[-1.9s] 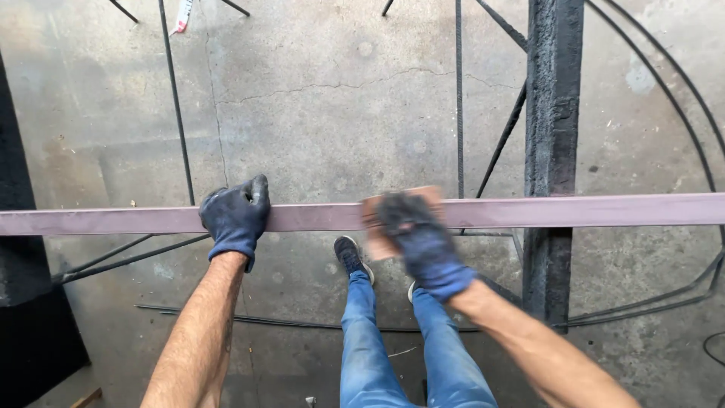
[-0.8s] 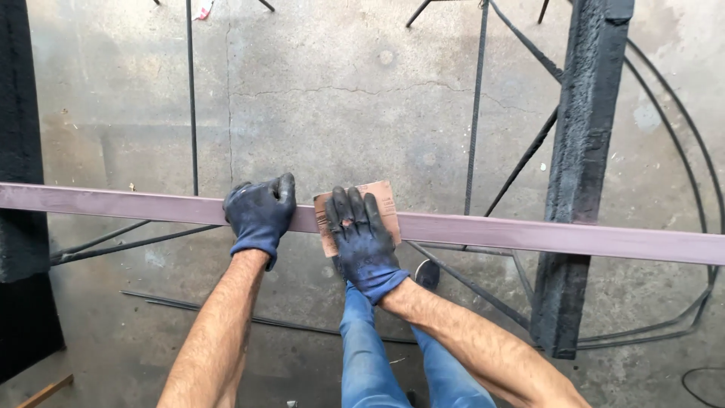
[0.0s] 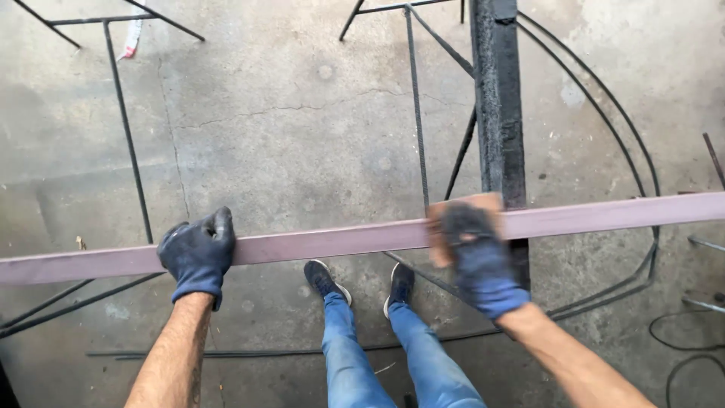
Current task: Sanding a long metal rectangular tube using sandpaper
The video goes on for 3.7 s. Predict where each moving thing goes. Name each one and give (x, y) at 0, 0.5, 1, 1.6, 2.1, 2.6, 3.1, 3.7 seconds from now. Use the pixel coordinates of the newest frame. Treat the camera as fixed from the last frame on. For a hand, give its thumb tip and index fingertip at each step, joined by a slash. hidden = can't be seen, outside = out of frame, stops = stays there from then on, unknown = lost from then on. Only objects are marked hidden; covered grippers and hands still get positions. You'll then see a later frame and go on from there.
brown sandpaper sheet: (466, 229) (334, 234) (282, 240) (244, 239) (315, 247) (382, 234) (259, 242) (271, 244)
left hand: (222, 204)/(217, 235) (219, 204)/(216, 231) (214, 205)/(217, 224) (173, 209)/(185, 196) (121, 206)/(125, 205) (128, 202)/(140, 220) (127, 207)/(136, 223) (129, 210)/(138, 233)
right hand: (454, 243)/(436, 211) (333, 247)/(312, 232) (278, 274)/(254, 230) (249, 277)/(214, 245) (324, 275)/(284, 255) (379, 261)/(362, 248) (286, 281)/(238, 266) (295, 283)/(241, 269)

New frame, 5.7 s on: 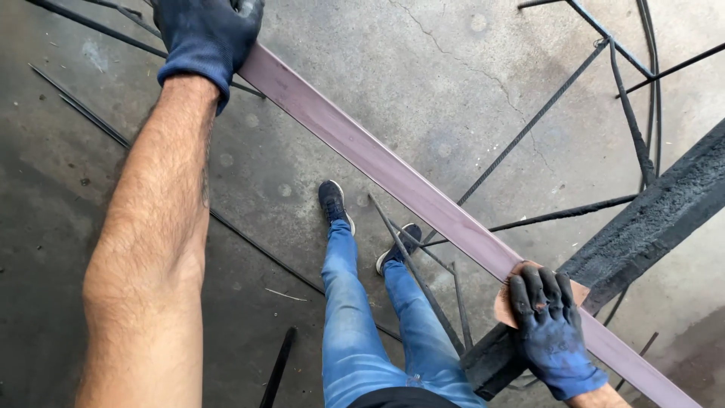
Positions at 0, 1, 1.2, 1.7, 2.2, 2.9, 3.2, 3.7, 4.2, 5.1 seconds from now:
brown sandpaper sheet: (540, 298) (361, 148) (486, 253) (423, 201) (409, 184) (404, 186) (396, 172) (397, 174) (431, 208) (214, 33)
right hand: (516, 301)/(511, 273) (354, 171)/(331, 124) (460, 260)/(449, 226) (404, 222)/(377, 174) (394, 201)/(367, 158) (380, 199)/(372, 156) (380, 187)/(356, 151) (379, 189)/(368, 150) (400, 211)/(396, 181) (211, 58)/outside

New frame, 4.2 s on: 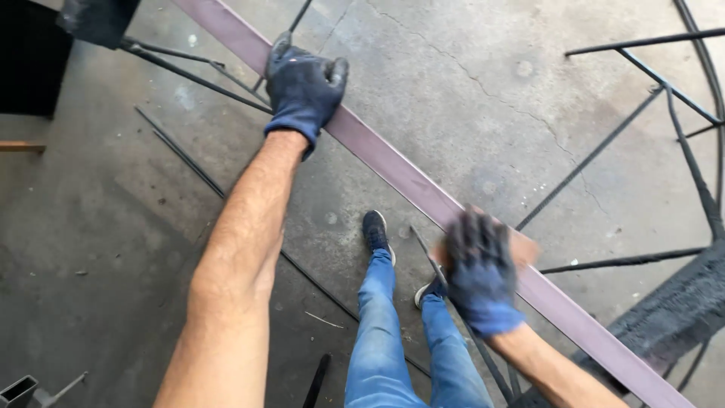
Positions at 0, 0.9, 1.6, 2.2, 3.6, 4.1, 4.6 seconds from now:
brown sandpaper sheet: (486, 249) (307, 102) (240, 37) (205, 2) (262, 62) (220, 19) (257, 54)
left hand: (342, 62)/(327, 81) outside outside outside outside outside outside
right hand: (456, 251)/(453, 223) (301, 120)/(276, 77) (231, 63)/(215, 22) (199, 27)/outside (233, 96)/(229, 43) (202, 67)/outside (230, 88)/(226, 32)

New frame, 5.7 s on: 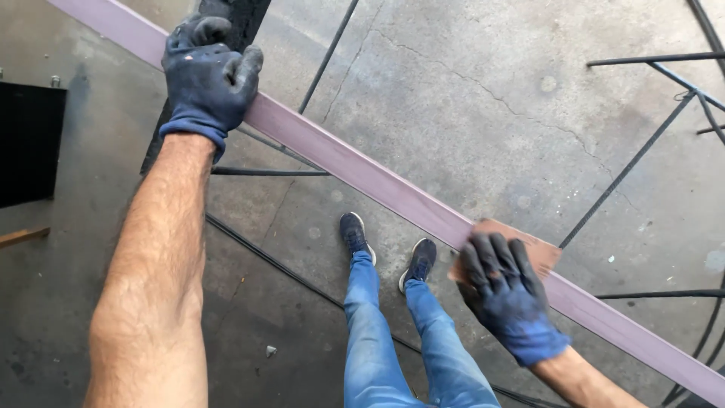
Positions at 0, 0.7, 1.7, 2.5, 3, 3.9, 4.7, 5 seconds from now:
brown sandpaper sheet: (504, 260) (627, 327) (393, 188) (126, 14) (145, 34) outside outside outside
left hand: (264, 49)/(247, 79) (254, 47)/(240, 81) (263, 49)/(256, 63) outside outside outside outside outside
right hand: (449, 271)/(459, 240) (559, 326)/(586, 305) (334, 219)/(353, 169) (88, 85)/outside (120, 104)/(108, 23) outside outside outside

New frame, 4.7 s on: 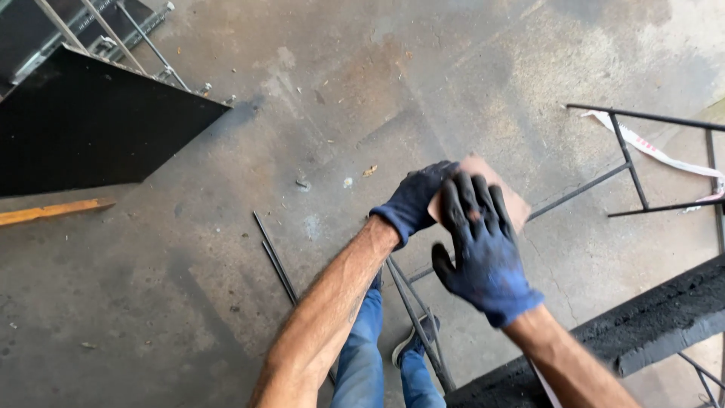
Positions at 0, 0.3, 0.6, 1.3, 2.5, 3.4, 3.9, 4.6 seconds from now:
brown sandpaper sheet: (479, 203) (490, 218) (513, 272) (493, 226) (473, 196) (479, 225) (488, 216) (516, 238)
left hand: (458, 192)/(468, 171) (460, 188)/(468, 172) (464, 186)/(469, 176) (460, 183)/(472, 172) (461, 185)/(463, 177) (455, 189)/(464, 169) (456, 188)/(467, 168) (508, 352)/(541, 249)
right hand: (436, 249)/(452, 189) (435, 258)/(458, 202) (447, 294)/(471, 243) (439, 260)/(465, 206) (427, 249)/(446, 199) (428, 264)/(437, 211) (427, 259)/(446, 205) (436, 267)/(455, 230)

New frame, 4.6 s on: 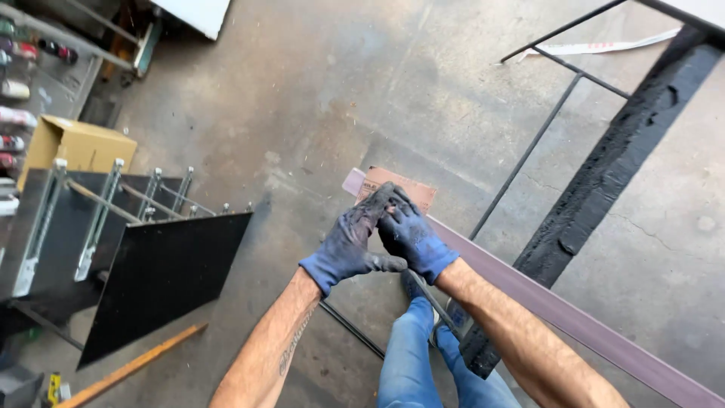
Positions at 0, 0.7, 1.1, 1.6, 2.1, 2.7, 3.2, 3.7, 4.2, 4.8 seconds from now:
brown sandpaper sheet: (395, 197) (423, 217) (378, 185) (443, 233) (500, 276) (381, 211) (431, 235) (425, 241) (424, 243) (419, 239)
left hand: (406, 273)/(396, 195) (414, 233)/(446, 235) (369, 206)/(395, 206) (417, 251)/(452, 257) (468, 294)/(513, 299) (362, 225)/(400, 228) (411, 252)/(453, 250) (401, 258)/(449, 261) (402, 265)/(447, 268) (393, 256)/(438, 262)
right hand: (371, 246)/(371, 214) (520, 327)/(543, 320) (574, 347)/(552, 332) (541, 352)/(512, 346) (543, 346)/(517, 346) (537, 341)/(503, 342) (538, 342)/(509, 343) (534, 342)/(509, 341) (550, 361)/(529, 354) (549, 360)/(528, 353)

